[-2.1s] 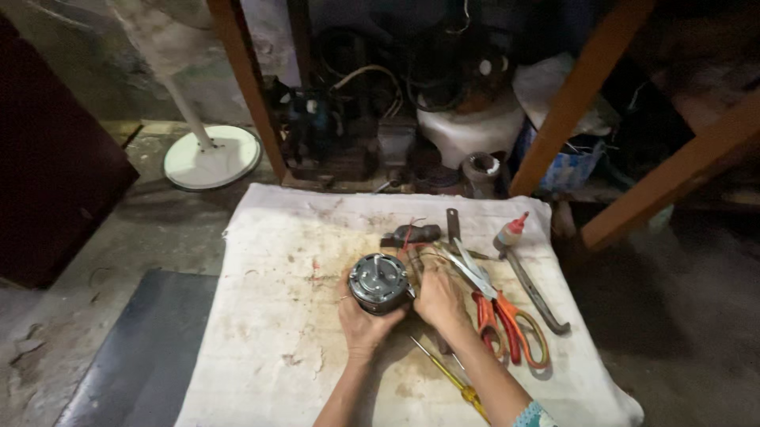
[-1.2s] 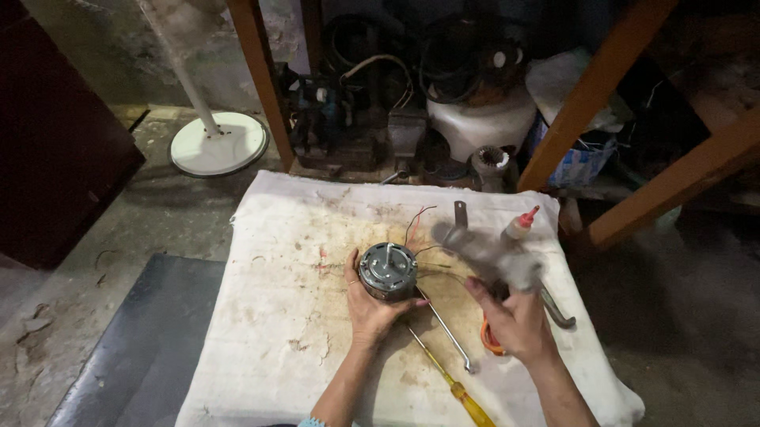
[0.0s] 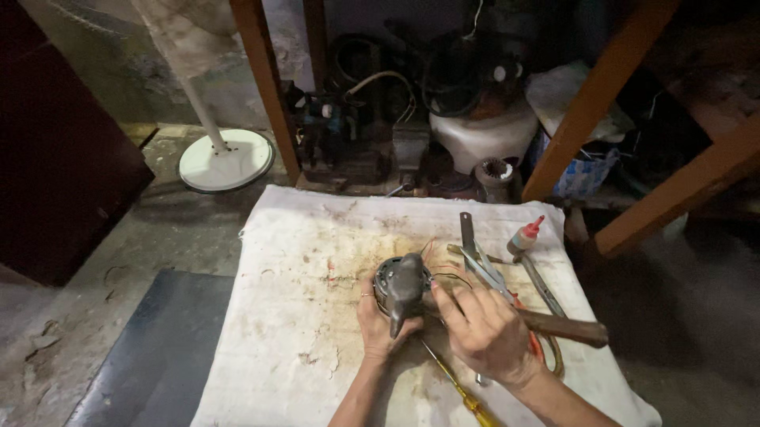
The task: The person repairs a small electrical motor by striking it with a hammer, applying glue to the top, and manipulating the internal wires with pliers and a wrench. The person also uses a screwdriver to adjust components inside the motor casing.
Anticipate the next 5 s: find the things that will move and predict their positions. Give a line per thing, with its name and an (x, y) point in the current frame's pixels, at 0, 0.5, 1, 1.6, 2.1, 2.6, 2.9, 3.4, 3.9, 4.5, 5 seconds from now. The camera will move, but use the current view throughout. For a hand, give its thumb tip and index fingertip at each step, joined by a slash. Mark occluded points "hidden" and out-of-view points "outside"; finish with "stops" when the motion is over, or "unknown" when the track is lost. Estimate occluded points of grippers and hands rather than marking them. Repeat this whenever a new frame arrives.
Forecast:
hammer with wooden handle: (473, 311) (482, 262) (460, 250) (461, 244) (469, 230) (477, 323) (473, 326) (479, 328) (468, 227) (452, 249) (474, 229)
left hand: (421, 314)/(382, 272) (417, 325)/(388, 270) (414, 325)/(392, 267) (415, 327)/(394, 268) (416, 325)/(394, 269) (425, 314)/(395, 276) (424, 316)/(391, 271) (427, 308)/(396, 265) (415, 327)/(394, 276) (413, 329)/(393, 269) (417, 324)/(396, 268)
right hand: (455, 315)/(437, 280) (484, 248)/(474, 267) (460, 248)/(457, 266) (456, 239)/(456, 258) (462, 232)/(463, 246) (460, 330)/(452, 314) (453, 338)/(449, 320) (454, 339)/(450, 317) (471, 223)/(467, 242) (446, 241)/(452, 262) (468, 233)/(475, 237)

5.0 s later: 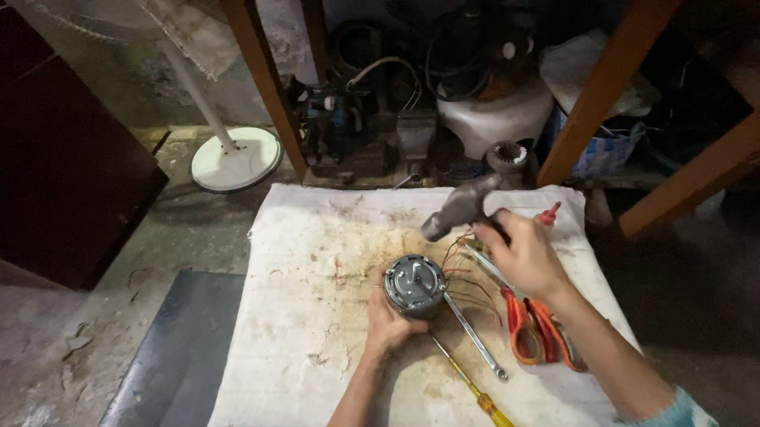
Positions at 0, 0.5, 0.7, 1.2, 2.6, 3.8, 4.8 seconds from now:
hammer with wooden handle: (483, 222) (487, 306) (478, 322) (503, 311) (393, 228) (492, 227) (514, 303)
left hand: (428, 323)/(404, 266) (430, 309)/(393, 272) (432, 313)/(396, 271) (430, 324)/(405, 268) (431, 320)/(404, 272) (444, 320)/(403, 260) (433, 320)/(393, 263)
right hand: (477, 227)/(486, 231) (466, 330)/(459, 311) (458, 336)/(451, 319) (504, 274)/(490, 283) (364, 253)/(365, 249) (463, 223)/(474, 219) (470, 291)/(484, 280)

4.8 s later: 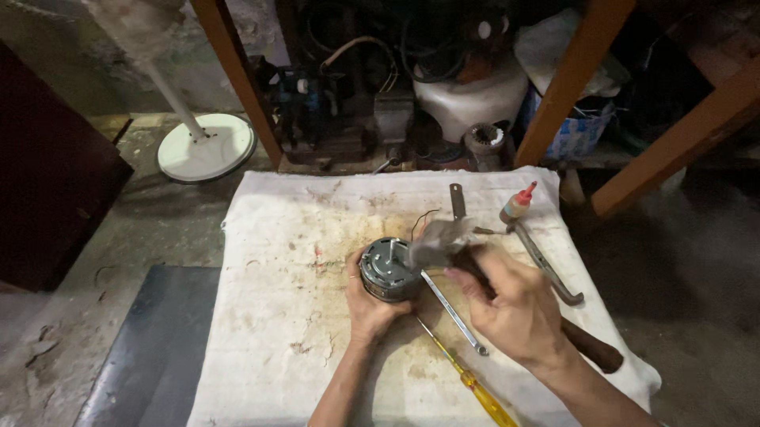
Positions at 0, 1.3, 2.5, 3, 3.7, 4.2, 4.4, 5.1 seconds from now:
hammer with wooden handle: (493, 282) (443, 238) (386, 199) (383, 243) stops
left hand: (413, 302)/(371, 247) (414, 307)/(382, 252) (409, 306)/(381, 254) (415, 309)/(382, 255) (418, 307)/(381, 256) (409, 312)/(379, 256) (411, 313)/(382, 259) (422, 301)/(380, 250)
right hand: (448, 272)/(463, 260) (401, 226)/(415, 213) (359, 222)/(362, 204) (406, 242)/(389, 238) (390, 252)/(387, 247) (396, 219)/(392, 247) (385, 221)/(390, 257) (410, 219)/(389, 248)

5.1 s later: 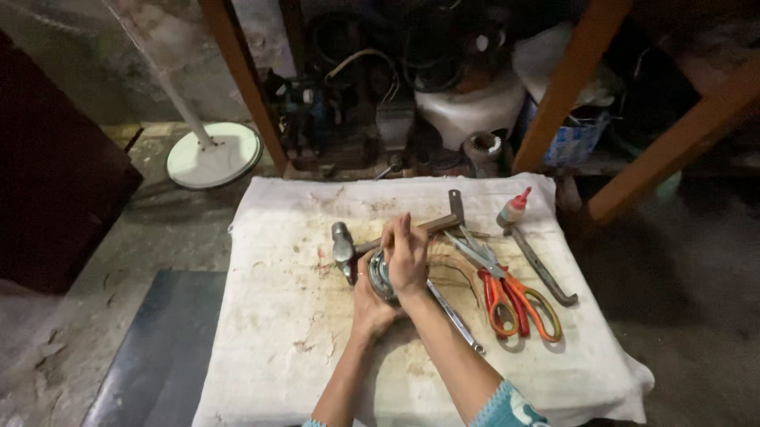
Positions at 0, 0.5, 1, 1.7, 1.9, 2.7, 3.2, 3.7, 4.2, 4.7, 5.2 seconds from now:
small round electric motor: (389, 278) (407, 292) (402, 287) (404, 282) (400, 282) (397, 267) (395, 265) (396, 266) stops
red-handled cutting pliers: (503, 299) (503, 299) (503, 299) (503, 299) (503, 299) (503, 299) (503, 299) (496, 282) (502, 296) (453, 282) (460, 300)
orange-handled scissors: (507, 288) (507, 288) (507, 288) (507, 288) (507, 288) (507, 288) (488, 284) (450, 305) stops
left hand: (419, 297)/(380, 249) (364, 269)/(401, 261) (353, 269)/(399, 263) (379, 258)/(418, 261) (376, 260)/(410, 256) (360, 257)/(404, 249) (361, 255)/(407, 246) (361, 256)/(410, 251) (364, 256)/(409, 252) (361, 259)/(404, 254) (362, 259)/(403, 252)
right hand: (407, 218)/(387, 246) (467, 279)/(440, 310) (463, 247)/(429, 265) (396, 214)/(396, 252) (404, 213)/(394, 250) (496, 243)/(500, 244) (487, 303)/(499, 285) (476, 312)/(499, 281) (504, 334)/(501, 304) (464, 309)/(461, 298) (474, 314)/(474, 322)

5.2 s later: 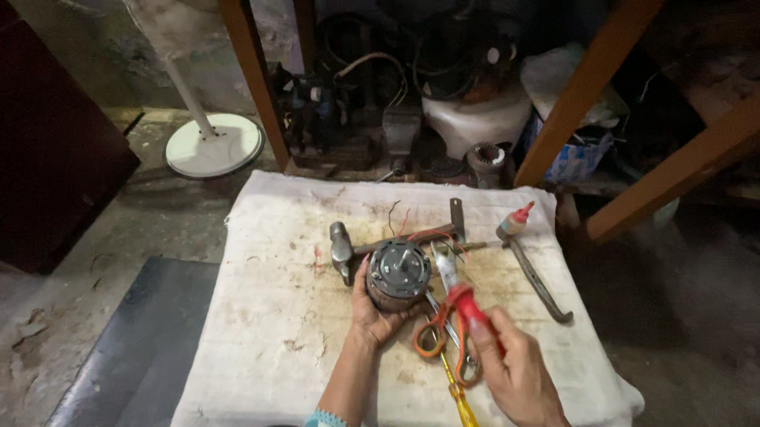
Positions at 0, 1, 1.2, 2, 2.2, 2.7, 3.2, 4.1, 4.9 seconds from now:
small round electric motor: (398, 275) (401, 271) (400, 273) (406, 276) (402, 273) (402, 283) (407, 289) (406, 279) (404, 276)
red-handled cutting pliers: (467, 308) (471, 294) (427, 318) (434, 312) (458, 291) (445, 238) (434, 248) (446, 255) (450, 297)
left hand: (362, 261)/(403, 256) (365, 260)/(402, 253) (365, 259)/(396, 248) (372, 261)/(397, 250) (370, 259)/(397, 250) (372, 260)/(409, 256) (378, 260)/(413, 258) (375, 262)/(410, 259) (371, 258)/(406, 253)
right hand: (475, 323)/(473, 331) (467, 336)/(486, 286) (444, 347)/(447, 303) (442, 336)/(452, 312) (462, 325)/(472, 297) (469, 263)/(466, 238) (471, 248)/(455, 238) (473, 266)/(472, 253) (444, 343)/(460, 291)

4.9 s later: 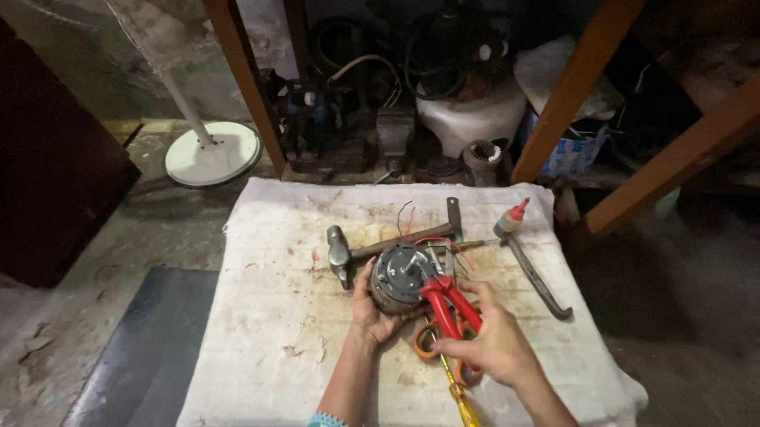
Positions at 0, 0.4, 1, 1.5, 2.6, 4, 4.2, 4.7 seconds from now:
red-handled cutting pliers: (444, 299) (416, 318) (443, 294) (449, 281) (503, 271) (407, 359) (437, 274) (437, 305)
right hand: (442, 345)/(457, 292) (431, 359)/(432, 298) (448, 333)/(446, 290) (459, 322)/(458, 289) (499, 307)/(514, 265) (444, 355)/(438, 313) (462, 299)/(456, 264) (461, 324)/(462, 284)

